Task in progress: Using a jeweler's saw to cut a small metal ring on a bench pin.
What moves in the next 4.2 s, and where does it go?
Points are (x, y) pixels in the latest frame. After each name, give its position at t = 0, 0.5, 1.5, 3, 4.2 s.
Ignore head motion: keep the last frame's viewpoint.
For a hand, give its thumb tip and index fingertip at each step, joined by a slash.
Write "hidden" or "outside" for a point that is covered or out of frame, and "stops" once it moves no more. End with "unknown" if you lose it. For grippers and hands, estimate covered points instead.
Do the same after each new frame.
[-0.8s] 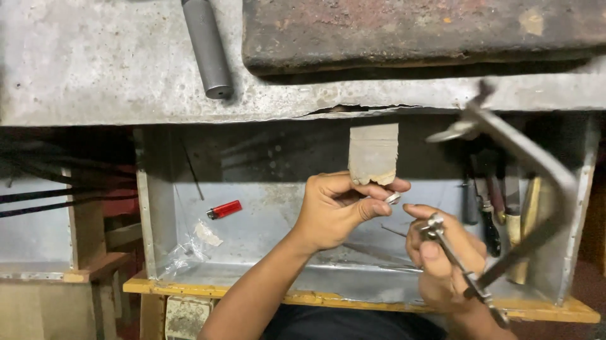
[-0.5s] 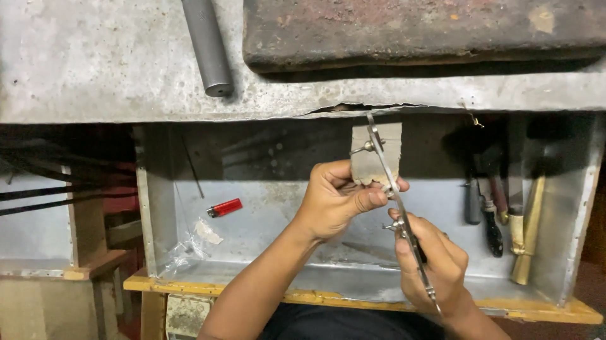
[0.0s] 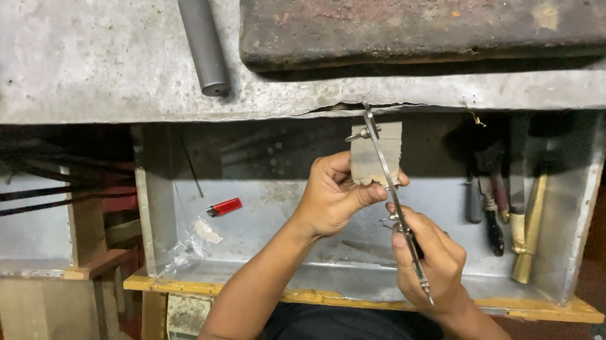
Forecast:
jeweler's saw: (395, 196) (393, 191) (397, 205) (398, 211) (444, 214)
small silver ring: (388, 189) (389, 189) (389, 189) (391, 189) (331, 189)
left hand: (389, 193)/(395, 177) (386, 191)/(396, 178) (382, 190)/(390, 172) (384, 191)/(392, 169) (330, 194)/(327, 200)
right hand: (400, 235)/(396, 208) (401, 233)/(396, 205) (401, 247)/(400, 220) (405, 255)/(408, 227) (434, 259)/(425, 238)

